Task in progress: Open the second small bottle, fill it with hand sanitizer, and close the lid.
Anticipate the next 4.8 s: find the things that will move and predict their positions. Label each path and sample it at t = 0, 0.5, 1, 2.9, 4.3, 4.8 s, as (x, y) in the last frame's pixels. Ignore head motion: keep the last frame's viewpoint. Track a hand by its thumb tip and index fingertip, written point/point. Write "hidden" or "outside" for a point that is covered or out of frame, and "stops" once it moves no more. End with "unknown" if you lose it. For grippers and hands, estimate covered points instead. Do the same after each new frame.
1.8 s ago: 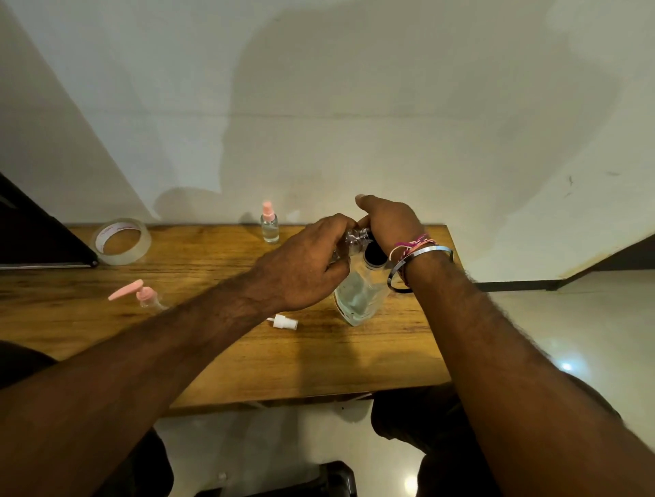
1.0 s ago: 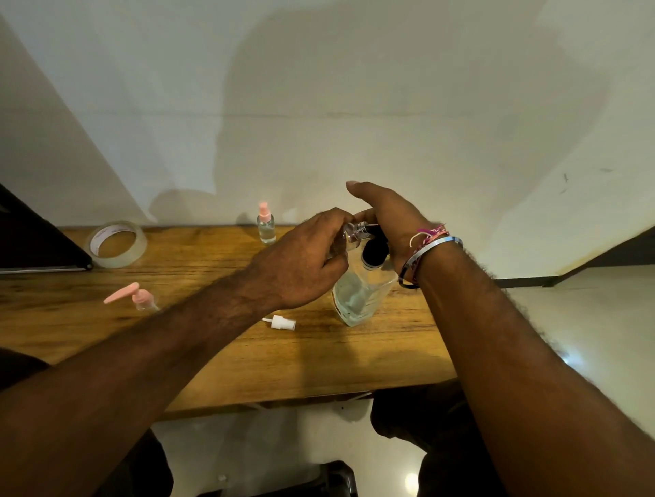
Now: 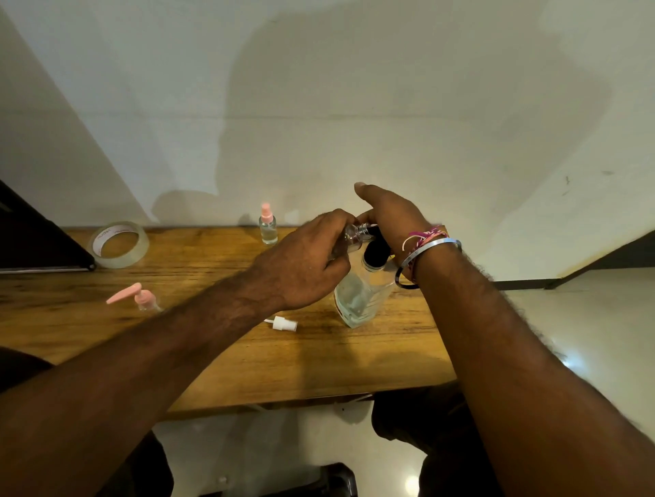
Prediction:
right hand: (358, 185)/(355, 223) (357, 180)/(353, 221) (377, 208)/(368, 209) (358, 179)/(351, 216) (385, 200)/(372, 204) (361, 165)/(350, 199)

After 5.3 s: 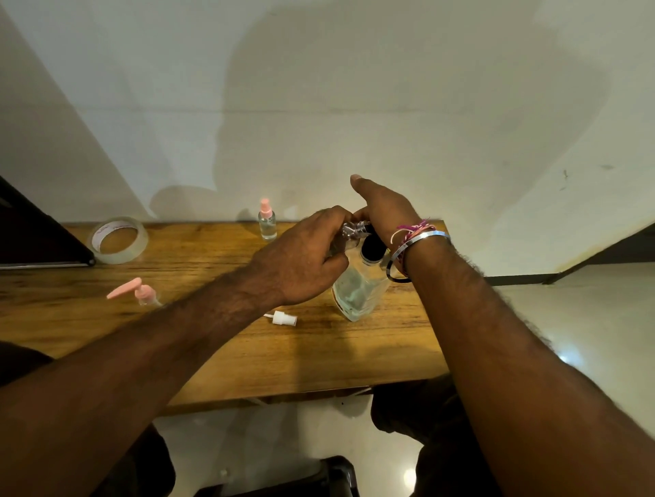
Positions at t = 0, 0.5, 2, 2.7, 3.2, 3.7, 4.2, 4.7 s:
right hand: (353, 172)/(348, 208) (377, 184)/(356, 204) (375, 205)/(365, 211) (350, 169)/(344, 210) (350, 175)/(342, 212) (360, 177)/(345, 211) (363, 166)/(354, 195) (352, 177)/(349, 210)

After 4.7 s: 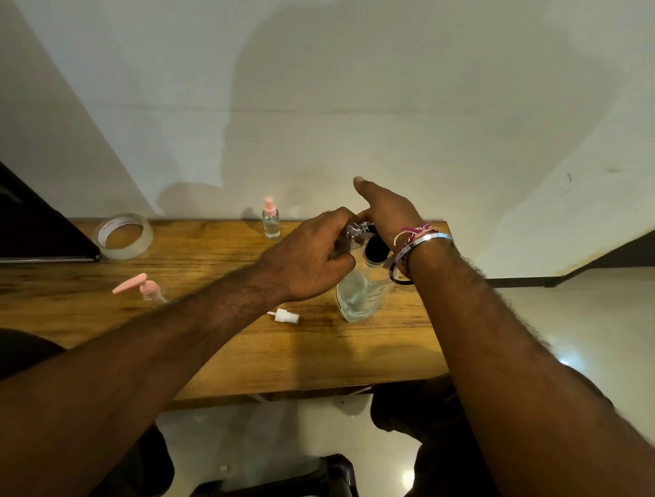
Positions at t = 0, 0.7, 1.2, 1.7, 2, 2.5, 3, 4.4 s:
right hand: (356, 177)/(352, 210) (359, 168)/(348, 207) (363, 167)/(351, 212) (359, 172)/(355, 212) (363, 171)/(351, 217) (380, 149)/(371, 165) (368, 165)/(354, 208) (362, 164)/(351, 208)

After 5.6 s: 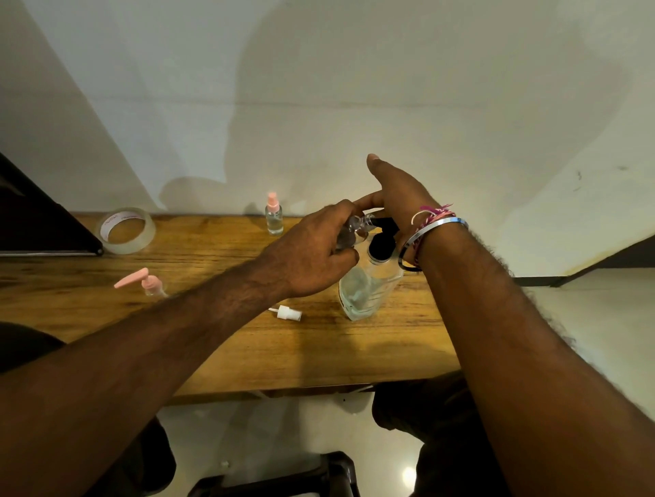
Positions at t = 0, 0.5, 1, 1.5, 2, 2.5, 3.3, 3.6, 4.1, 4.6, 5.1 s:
right hand: (369, 155)/(354, 191) (366, 163)/(353, 204) (363, 172)/(351, 215) (361, 161)/(349, 201) (363, 158)/(350, 206) (363, 165)/(351, 211) (367, 155)/(354, 185) (371, 155)/(354, 188) (362, 164)/(350, 209) (361, 168)/(355, 211) (372, 149)/(368, 170)

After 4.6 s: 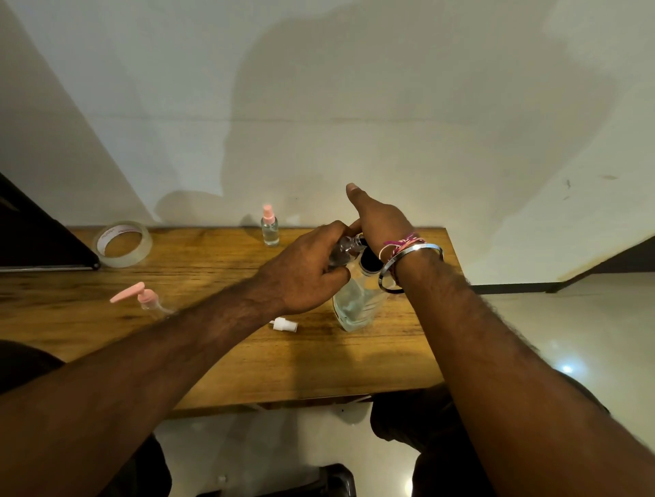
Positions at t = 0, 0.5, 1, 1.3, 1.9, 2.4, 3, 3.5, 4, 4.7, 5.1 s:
left hand: (347, 266)/(351, 242) (349, 264)/(360, 223) (348, 265)/(354, 242) (347, 268)/(352, 244) (347, 264)/(353, 241) stops
right hand: (354, 181)/(350, 223) (364, 163)/(361, 183) (354, 176)/(344, 220) (353, 182)/(344, 217) (355, 172)/(343, 216) (356, 178)/(346, 222) (351, 184)/(356, 222) (360, 171)/(346, 214) (354, 181)/(346, 223) (353, 180)/(344, 222) (359, 168)/(346, 205)

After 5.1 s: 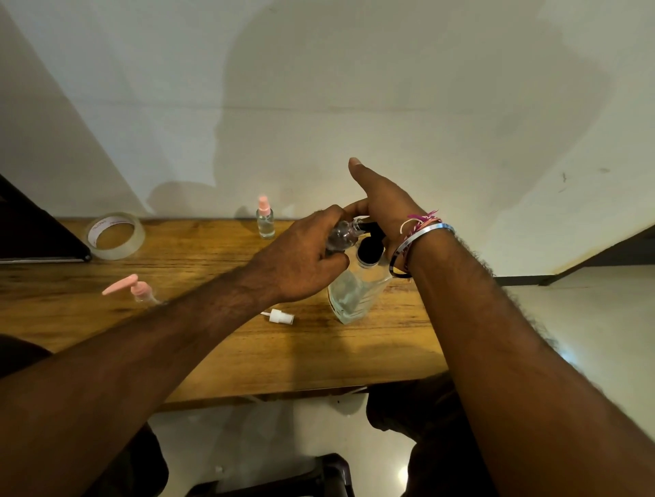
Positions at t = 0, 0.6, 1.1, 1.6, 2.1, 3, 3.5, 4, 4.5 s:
left hand: (345, 254)/(350, 228) (342, 257)/(349, 230) (342, 257)/(348, 234) (343, 256)/(348, 231) (342, 259)/(348, 236) (344, 257)/(352, 232) (344, 260)/(348, 241) (343, 256)/(359, 217) (344, 257)/(349, 236)
right hand: (354, 159)/(341, 197) (346, 173)/(341, 218) (343, 167)/(336, 210) (356, 156)/(340, 202) (354, 164)/(338, 219) (351, 166)/(340, 216) (351, 172)/(340, 215) (352, 157)/(339, 198) (348, 169)/(337, 217)

